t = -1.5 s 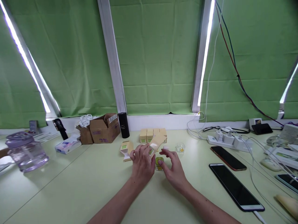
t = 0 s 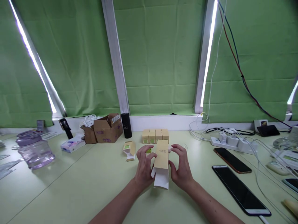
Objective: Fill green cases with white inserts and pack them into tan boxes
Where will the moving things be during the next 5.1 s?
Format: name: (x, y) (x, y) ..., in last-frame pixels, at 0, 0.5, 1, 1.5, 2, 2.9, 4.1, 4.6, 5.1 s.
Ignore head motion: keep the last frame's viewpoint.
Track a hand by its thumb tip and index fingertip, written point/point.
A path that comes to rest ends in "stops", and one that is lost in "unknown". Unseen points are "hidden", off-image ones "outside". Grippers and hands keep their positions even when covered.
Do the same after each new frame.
tan cardboard box: (162, 159) (153, 151) (157, 153) (160, 153) (162, 152) (161, 152) (164, 152) (162, 152) (161, 152)
left hand: (160, 165)/(157, 157) (157, 157)/(150, 146) (154, 151)/(149, 145) (156, 152)/(152, 148) (160, 161)/(158, 147) (159, 158)/(158, 150) (166, 169)/(161, 147) (160, 161)/(159, 147) (159, 159)/(157, 149)
right hand: (172, 161)/(171, 150) (172, 159)/(173, 147) (169, 164)/(167, 150) (169, 164)/(163, 152) (169, 160)/(165, 149) (167, 160)/(164, 150) (169, 155)/(167, 148) (169, 157)/(165, 149) (169, 160)/(164, 150)

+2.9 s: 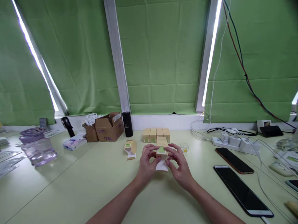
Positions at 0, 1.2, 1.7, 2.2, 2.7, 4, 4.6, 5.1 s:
left hand: (160, 157)/(159, 149) (167, 168)/(162, 146) (161, 160)/(159, 146) (160, 158)/(158, 148) stops

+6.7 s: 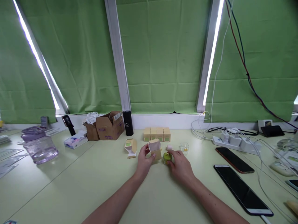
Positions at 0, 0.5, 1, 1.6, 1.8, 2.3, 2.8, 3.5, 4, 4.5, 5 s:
tan cardboard box: (156, 150) (160, 158) (160, 158) (162, 160) (164, 163) (166, 167) stops
clear case with green lid: (167, 158) (170, 157) (170, 156) (173, 150) (175, 145) (168, 151) (167, 154) (165, 159) (164, 160) stops
left hand: (156, 154)/(151, 145) (158, 156)/(154, 148) (156, 151)/(157, 148) (156, 158)/(157, 147) (156, 159)/(159, 149) (159, 161)/(161, 150) stops
right hand: (171, 161)/(168, 153) (173, 160)/(170, 153) (174, 160)/(170, 152) (175, 152)/(175, 147) (177, 148)/(178, 142) (172, 154)/(171, 146) (171, 156)/(168, 149) (168, 162)/(166, 159) (169, 158)/(166, 160) stops

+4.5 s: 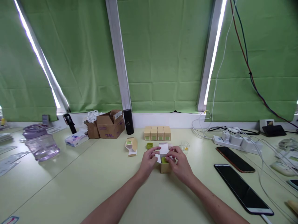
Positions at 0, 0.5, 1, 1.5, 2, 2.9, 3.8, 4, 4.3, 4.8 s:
left hand: (158, 160)/(162, 149) (158, 160)/(161, 149) (157, 155)/(161, 149) (162, 156)/(161, 149) (165, 156)/(161, 150) (164, 158)/(160, 150) (165, 157)/(160, 150) (165, 157)/(161, 152) (165, 157)/(162, 155) (164, 158)/(161, 156)
right hand: (167, 157)/(165, 159) (167, 156)/(165, 159) (176, 153)/(171, 150) (176, 154)/(173, 148) (174, 155)/(174, 147) (168, 154)/(170, 149) (167, 156)/(169, 150) (167, 156)/(169, 150) (168, 156)/(169, 149) (170, 157)/(169, 153)

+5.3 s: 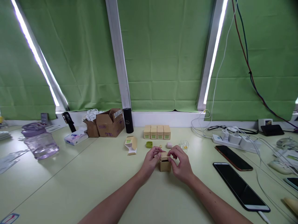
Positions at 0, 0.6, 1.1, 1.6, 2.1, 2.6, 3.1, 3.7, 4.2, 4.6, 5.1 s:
tan cardboard box: (165, 162) (165, 163) (164, 162) (164, 162) (165, 159) (166, 158) (167, 155) (167, 155) (167, 153) (177, 130) (175, 133)
left hand: (163, 153)/(162, 153) (164, 155)/(163, 153) (164, 157)/(163, 153) (164, 159)/(163, 153) (160, 154)/(160, 150) (158, 155)/(160, 149) (156, 152)/(158, 150) (153, 153)/(155, 151) (153, 153)/(155, 151) stops
right hand: (169, 158)/(168, 158) (170, 160)/(169, 161) (169, 163)/(168, 164) (169, 163)/(169, 166) (174, 155)/(171, 149) (173, 158)/(169, 151) (176, 158)/(174, 154) (176, 163)/(172, 154) (172, 156)/(167, 146) (179, 132)/(179, 125) (179, 135)/(178, 133)

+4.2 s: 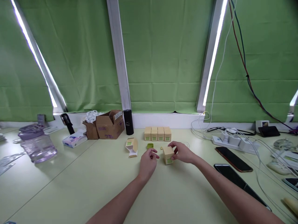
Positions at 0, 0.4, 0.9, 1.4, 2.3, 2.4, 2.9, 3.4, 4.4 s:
tan cardboard box: (168, 155) (178, 131) (175, 135) (174, 134) stops
green case lid: (150, 146) (150, 146) (150, 146) (150, 146) (150, 146) (150, 146) (150, 146) (150, 146) (164, 154)
left hand: (155, 155)/(157, 153) (156, 156)/(157, 154) (156, 156)/(158, 154) (157, 157)/(159, 155) (158, 159)/(161, 157) (158, 159)/(161, 157) (151, 152)/(153, 147) (148, 151)/(150, 141) (161, 160)/(162, 149)
right hand: (174, 158)/(169, 147) (180, 134)/(180, 127) (180, 137)/(179, 134) (175, 135)/(176, 133) (174, 141)/(172, 141) (170, 149)/(169, 149) (168, 166)/(167, 166) (168, 166)/(166, 165) (172, 162)/(168, 159)

